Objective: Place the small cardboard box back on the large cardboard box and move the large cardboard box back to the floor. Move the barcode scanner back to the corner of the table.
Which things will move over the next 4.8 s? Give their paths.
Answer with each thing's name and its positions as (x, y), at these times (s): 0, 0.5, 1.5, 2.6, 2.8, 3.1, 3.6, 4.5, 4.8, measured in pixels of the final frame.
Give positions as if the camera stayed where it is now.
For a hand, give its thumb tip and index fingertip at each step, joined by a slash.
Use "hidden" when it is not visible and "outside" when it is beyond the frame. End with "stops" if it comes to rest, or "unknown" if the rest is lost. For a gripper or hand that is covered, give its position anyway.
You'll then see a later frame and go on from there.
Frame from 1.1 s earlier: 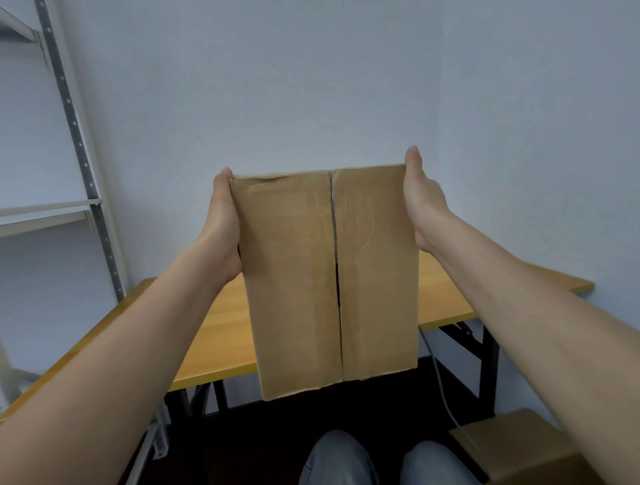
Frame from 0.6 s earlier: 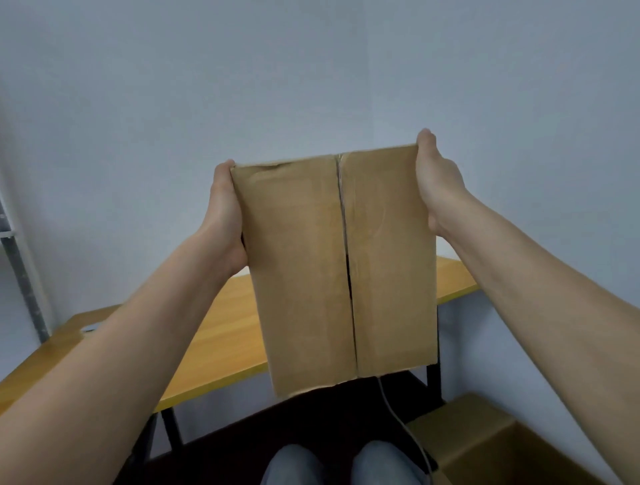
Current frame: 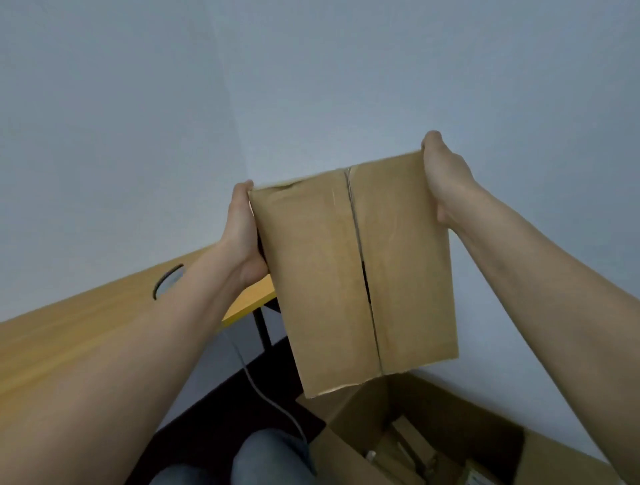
closed brown cardboard box: (358, 272) (425, 330) (410, 393) (389, 344) stops
gray corded barcode scanner: (170, 283) (170, 283) (170, 283) (170, 283) (170, 283) (170, 283) (170, 283) (181, 292) (181, 291)
left hand: (256, 182)/(296, 196) (352, 271)/(374, 285) (367, 344)/(363, 333) (318, 299)/(324, 297) (288, 286)/(295, 284) (227, 278)/(236, 277) (124, 311)/(136, 309) (136, 325)/(141, 327) (141, 324)/(143, 330)
right hand: (426, 140)/(417, 167) (473, 248)/(474, 255) (437, 348)/(455, 343) (361, 309)/(364, 315) (335, 290)/(337, 293) (278, 271)/(278, 272) (171, 300)/(166, 298) (185, 311)/(190, 291) (180, 302)/(196, 291)

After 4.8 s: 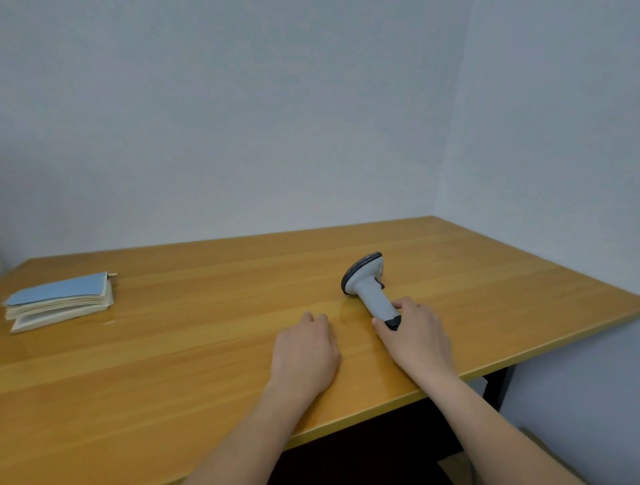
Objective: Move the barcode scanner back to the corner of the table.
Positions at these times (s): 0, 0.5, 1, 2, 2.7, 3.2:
gray corded barcode scanner: (370, 289) (390, 280) (474, 252) (526, 244) (522, 250) (523, 249)
left hand: (328, 324)/(324, 328) (327, 327)/(323, 325) (405, 317)/(409, 309) (506, 286)/(488, 272) stops
right hand: (375, 311)/(393, 299) (410, 295)/(418, 288) (511, 271)/(513, 261) (558, 258)/(558, 249) (555, 266)/(549, 259) (543, 264)/(551, 259)

